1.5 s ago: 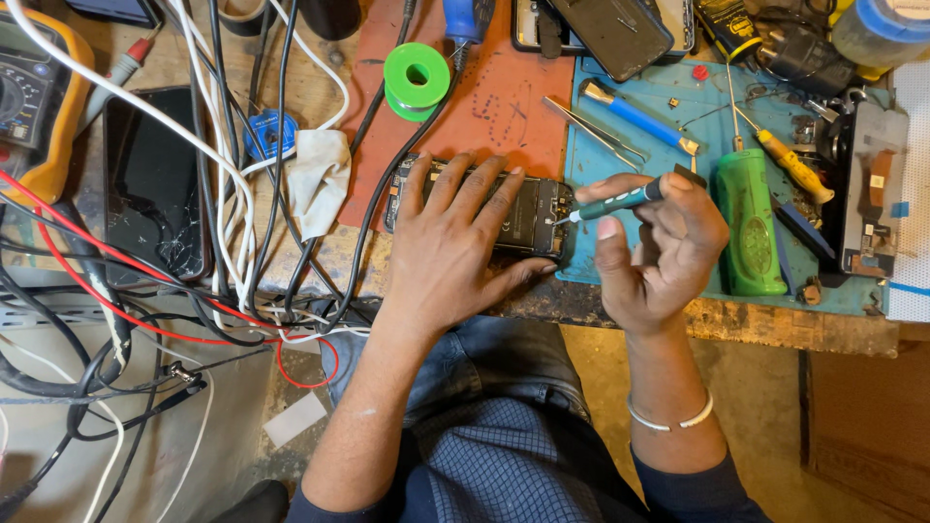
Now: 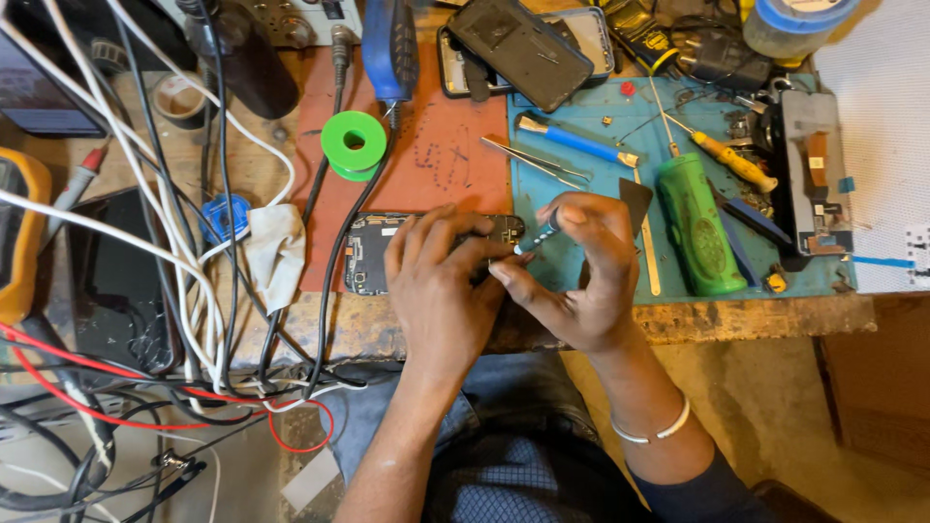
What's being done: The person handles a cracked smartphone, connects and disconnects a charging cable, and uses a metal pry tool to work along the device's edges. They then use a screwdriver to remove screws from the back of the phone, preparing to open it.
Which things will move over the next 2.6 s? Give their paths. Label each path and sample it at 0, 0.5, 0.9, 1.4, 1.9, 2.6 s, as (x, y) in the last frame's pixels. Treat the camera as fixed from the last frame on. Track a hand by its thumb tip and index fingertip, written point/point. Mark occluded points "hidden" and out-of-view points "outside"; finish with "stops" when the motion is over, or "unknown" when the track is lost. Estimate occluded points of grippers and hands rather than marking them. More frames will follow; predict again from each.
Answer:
green precision screwdriver: (539, 237) (548, 226) (558, 221) (553, 227) (564, 224) (574, 216)
left hand: (511, 264)/(502, 247) (520, 274)/(491, 232) (468, 301)/(385, 244) stops
right hand: (513, 255)/(572, 206) (521, 248)/(584, 196) (541, 245)/(594, 193) (539, 242)/(594, 196) (545, 244)/(616, 194) (553, 216)/(641, 165)

